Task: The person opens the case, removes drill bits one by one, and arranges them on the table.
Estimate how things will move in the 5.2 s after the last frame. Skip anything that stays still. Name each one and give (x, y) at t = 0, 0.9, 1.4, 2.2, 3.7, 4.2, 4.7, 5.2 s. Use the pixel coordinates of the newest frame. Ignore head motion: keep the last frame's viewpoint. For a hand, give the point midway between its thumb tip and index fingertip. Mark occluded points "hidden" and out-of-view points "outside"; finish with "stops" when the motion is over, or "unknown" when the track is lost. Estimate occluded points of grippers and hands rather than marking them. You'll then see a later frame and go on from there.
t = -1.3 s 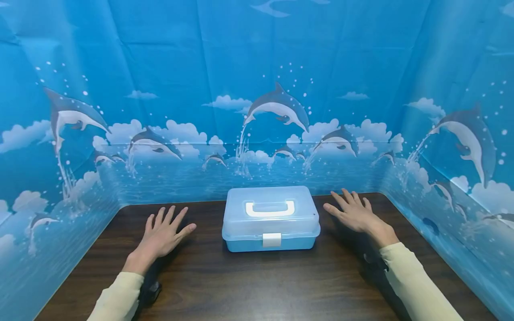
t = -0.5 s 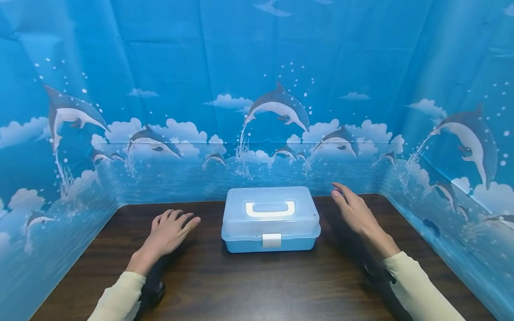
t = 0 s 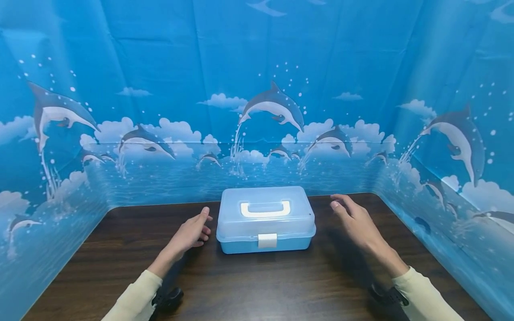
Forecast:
left hand: (203, 213) (215, 211) (216, 212) (215, 211) (216, 214) (216, 213) (216, 212) (215, 205)
right hand: (327, 199) (288, 234) (269, 242) (260, 238) (263, 240) (268, 254) (276, 264) (277, 252)

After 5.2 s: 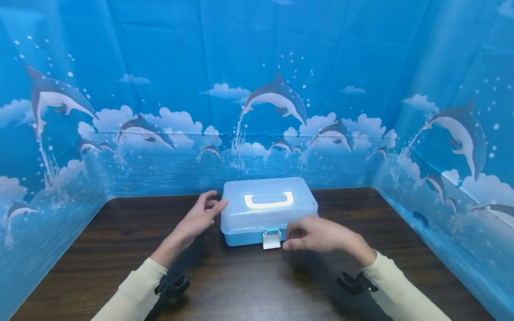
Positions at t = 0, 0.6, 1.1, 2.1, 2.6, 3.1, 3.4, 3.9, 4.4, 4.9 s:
blue plastic case with translucent lid: (269, 212) (270, 212) (270, 212) (273, 230) (269, 244) (268, 246) (274, 243) stops
left hand: (216, 198) (229, 211) (227, 208) (216, 188) (210, 190) (215, 207) (220, 210) (222, 211) (223, 211) (212, 193)
right hand: (280, 244) (297, 208) (298, 207) (314, 176) (304, 188) (300, 201) (303, 202) (310, 191) (305, 188) (305, 188)

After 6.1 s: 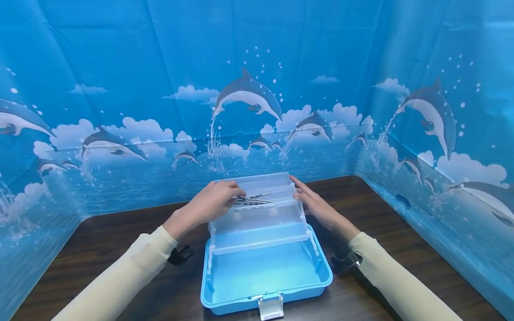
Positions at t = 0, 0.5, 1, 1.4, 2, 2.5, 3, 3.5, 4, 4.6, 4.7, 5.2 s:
thin silver drill bit: (256, 200) (256, 200) (256, 200) (254, 199) (248, 191) (215, 177) (184, 192) (186, 207) (191, 211) stops
left hand: (235, 199) (238, 200) (239, 199) (237, 198) (227, 190) (193, 179) (164, 194) (167, 208) (174, 214) (174, 214) (174, 214) (182, 195)

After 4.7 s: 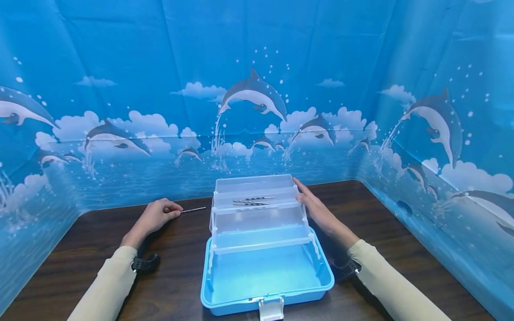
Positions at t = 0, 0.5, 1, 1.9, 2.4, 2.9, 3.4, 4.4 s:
long silver drill bit: (250, 202) (250, 202) (250, 202) (251, 202) (249, 201) (245, 197) (197, 176) (188, 205)
left hand: (174, 211) (183, 193) (223, 190) (231, 200) (229, 201) (223, 194) (178, 181) (168, 209)

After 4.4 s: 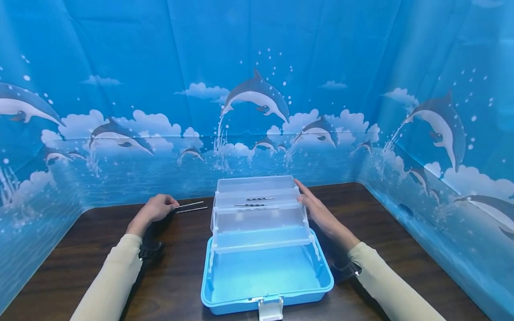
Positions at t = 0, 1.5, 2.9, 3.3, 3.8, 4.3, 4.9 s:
black and silver twist drill bit: (250, 206) (250, 206) (249, 204) (247, 204) (227, 181) (189, 203) (190, 207)
left hand: (170, 208) (193, 181) (231, 203) (231, 204) (209, 187) (176, 207) (177, 211)

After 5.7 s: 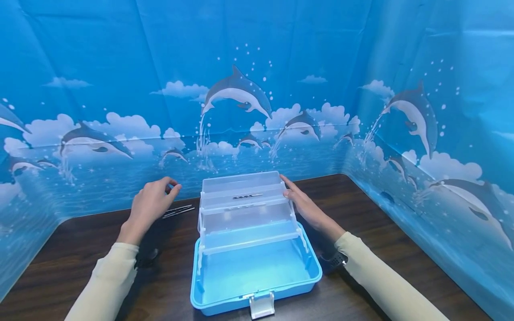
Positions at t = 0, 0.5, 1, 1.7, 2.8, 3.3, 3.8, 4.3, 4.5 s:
dark twist drill bit: hidden hidden hidden (235, 203) (191, 177) (171, 201) (178, 205) stops
left hand: (173, 186) (208, 190) (226, 201) (221, 202) (173, 180) (162, 202) (159, 208) stops

